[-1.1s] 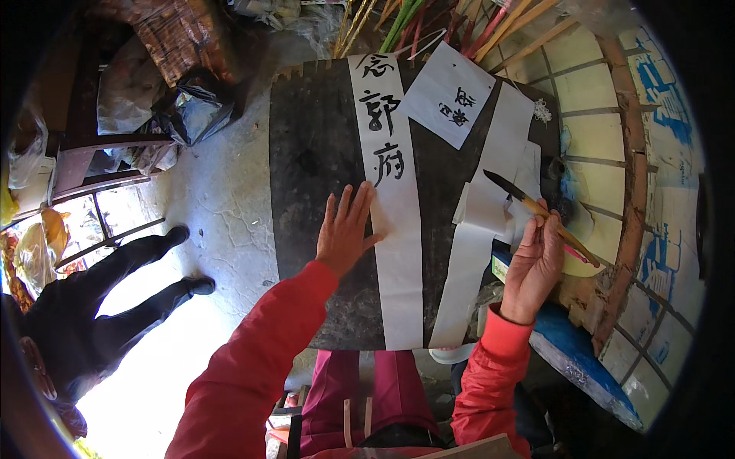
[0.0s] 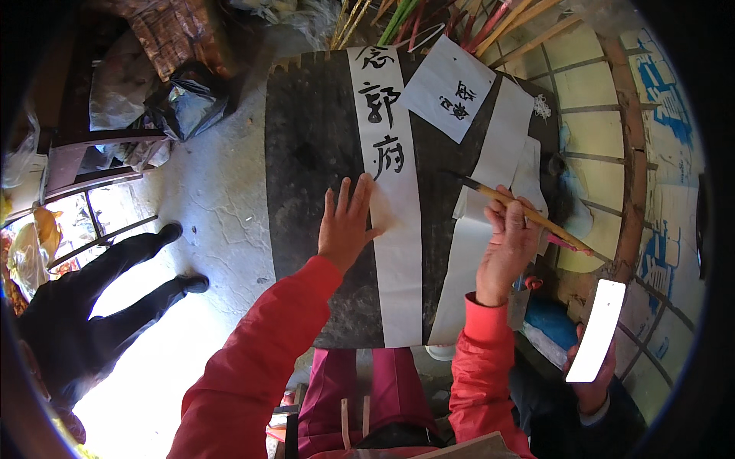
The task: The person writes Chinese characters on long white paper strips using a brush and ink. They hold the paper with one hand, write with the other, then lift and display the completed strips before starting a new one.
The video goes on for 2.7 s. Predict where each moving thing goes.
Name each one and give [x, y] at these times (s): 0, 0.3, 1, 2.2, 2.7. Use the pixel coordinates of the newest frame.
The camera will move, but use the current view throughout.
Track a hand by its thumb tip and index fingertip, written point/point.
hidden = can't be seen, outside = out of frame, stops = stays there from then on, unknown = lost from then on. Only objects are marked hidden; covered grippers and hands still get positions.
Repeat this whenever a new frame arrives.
bamboo-handled calligraphy brush: [535, 217] [495, 219] [481, 228] [445, 221] [455, 226]
right hand: [518, 203]/[515, 194] [469, 208]/[470, 201] [449, 217]/[453, 205] [416, 207]/[418, 197] [429, 215]/[431, 205]

